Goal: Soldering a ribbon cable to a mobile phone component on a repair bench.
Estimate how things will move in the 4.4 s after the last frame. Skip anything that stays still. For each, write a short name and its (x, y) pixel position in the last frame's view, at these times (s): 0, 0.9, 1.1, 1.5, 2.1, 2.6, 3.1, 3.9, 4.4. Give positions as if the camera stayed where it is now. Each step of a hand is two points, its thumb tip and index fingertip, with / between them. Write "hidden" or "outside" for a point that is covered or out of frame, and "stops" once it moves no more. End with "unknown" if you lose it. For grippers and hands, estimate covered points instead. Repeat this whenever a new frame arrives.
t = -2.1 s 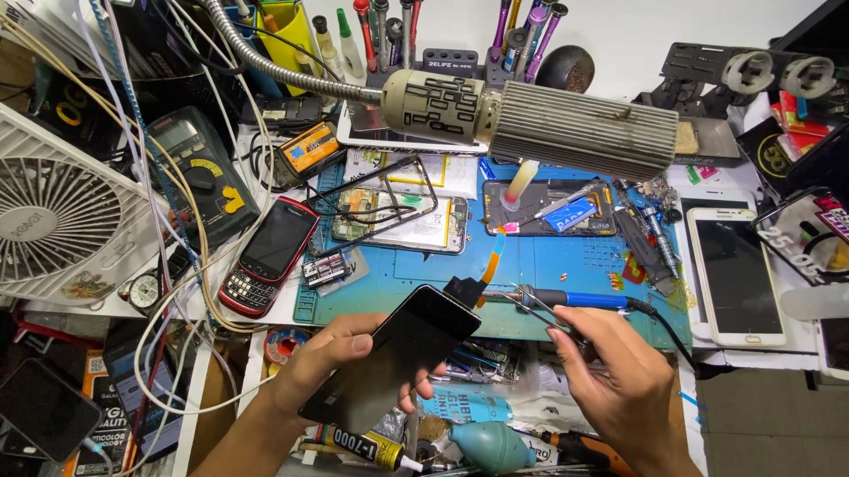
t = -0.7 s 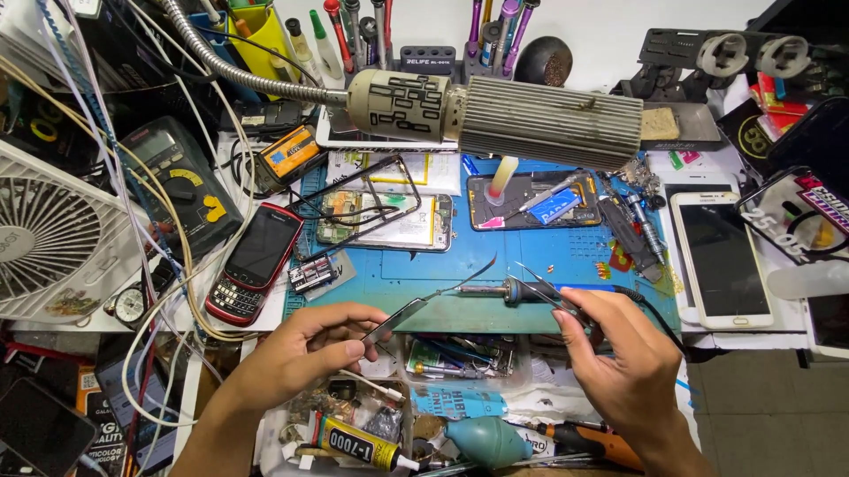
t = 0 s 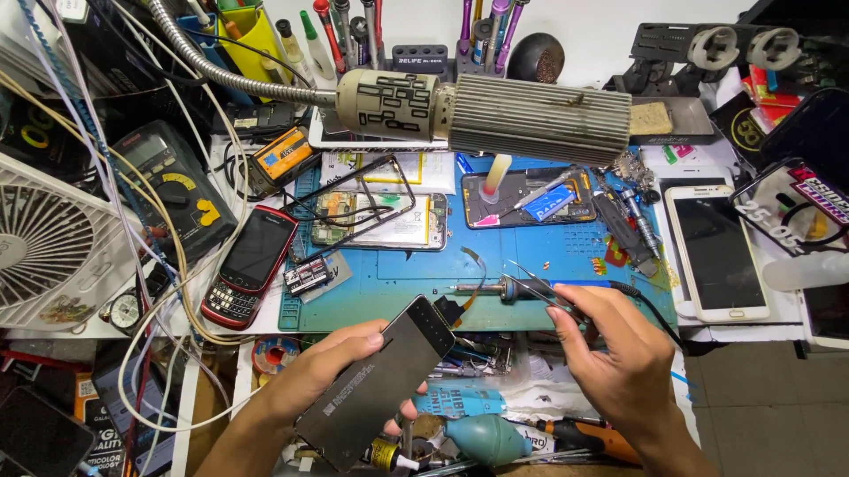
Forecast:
phone display panel with orange ribbon cable: (375, 384) (373, 387) (372, 384) (371, 375) (401, 345) (390, 384) (386, 388) stops
metal tweezers: (545, 291) (546, 291) (547, 289) (552, 286) (577, 284) (570, 288) (552, 288) (521, 298) (516, 301)
left hand: (384, 335)/(424, 344) (379, 327)/(425, 335) (374, 321)/(427, 339) (369, 313)/(429, 341) (387, 287)/(457, 317) (389, 326)/(437, 351) (388, 334)/(429, 330) (385, 332)/(428, 335) (385, 334)/(426, 338)
right hand: (553, 314)/(558, 290) (554, 313)/(556, 287) (555, 314)/(560, 286) (559, 310)/(564, 284) (582, 310)/(590, 282) (576, 306)/(587, 284) (558, 307)/(566, 283) (534, 315)/(534, 296) (529, 321)/(527, 296)

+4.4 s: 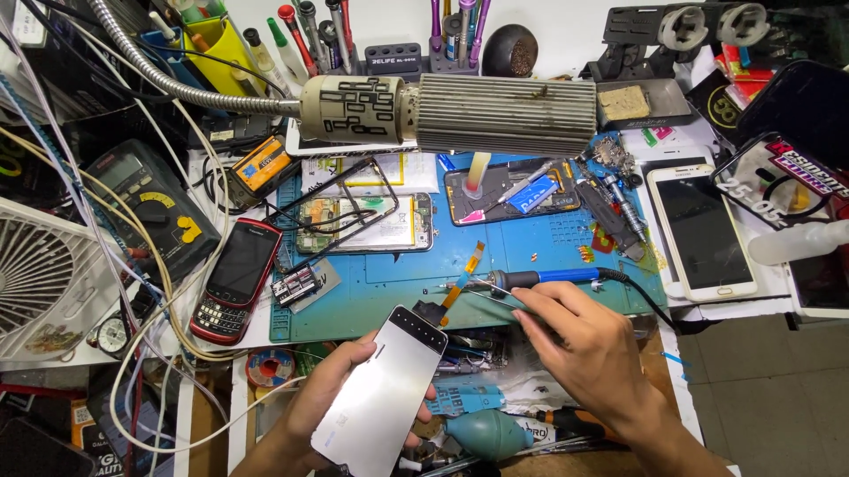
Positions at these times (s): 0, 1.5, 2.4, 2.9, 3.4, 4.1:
right hand: (519, 315)/(515, 291) (517, 316)/(513, 294) (520, 317)/(516, 291) (520, 314)/(518, 290) (519, 317)/(516, 293) (539, 317)/(528, 302)

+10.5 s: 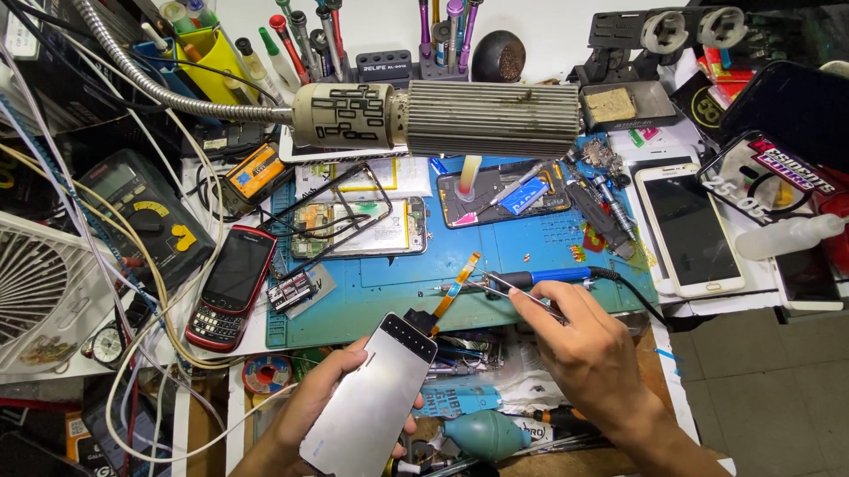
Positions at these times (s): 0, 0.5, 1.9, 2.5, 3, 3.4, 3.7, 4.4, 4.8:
metal tweezers: (515, 293) (514, 293) (520, 275) (518, 275) (516, 276) (517, 276) (516, 282) (518, 297) (516, 291)
left hand: (368, 344)/(407, 345) (370, 349)/(409, 346) (359, 343)/(408, 337) (359, 340)/(409, 344) (351, 343)/(401, 332) (352, 342)/(404, 333) (362, 344)/(402, 327) (373, 350)/(410, 342) (355, 354)/(424, 353)
right hand: (535, 306)/(517, 288) (542, 304)/(515, 288) (558, 300)/(536, 278) (552, 301)/(535, 278) (551, 294)/(535, 278) (553, 295)/(534, 280) (546, 304)/(532, 278) (543, 315)/(529, 286) (534, 321)/(526, 283)

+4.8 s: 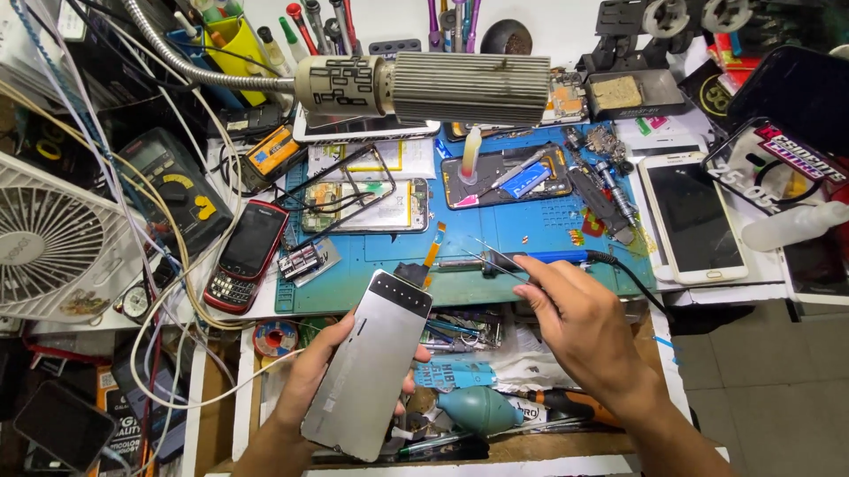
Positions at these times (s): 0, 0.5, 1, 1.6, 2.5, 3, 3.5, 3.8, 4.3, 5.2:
phone display panel with orange ribbon cable: (367, 364) (412, 379) (402, 389) (402, 386) (404, 393) (403, 393) (412, 389) stops
metal tweezers: (504, 262) (503, 258) (502, 252) (487, 249) stops
left hand: (350, 312)/(416, 319) (386, 330)/(454, 334) (381, 342)/(447, 349) (383, 341)/(448, 349) (382, 346)/(448, 356) (380, 345)/(447, 355) (387, 349)/(447, 358) stops
right hand: (520, 291)/(515, 255) (523, 281)/(514, 251) (524, 274)/(512, 245) (537, 269)/(495, 244) (533, 262)/(489, 248) (508, 254)/(493, 248) (506, 253)/(490, 244) (504, 256)/(494, 245) (515, 255)/(495, 246) (515, 256)/(496, 247)

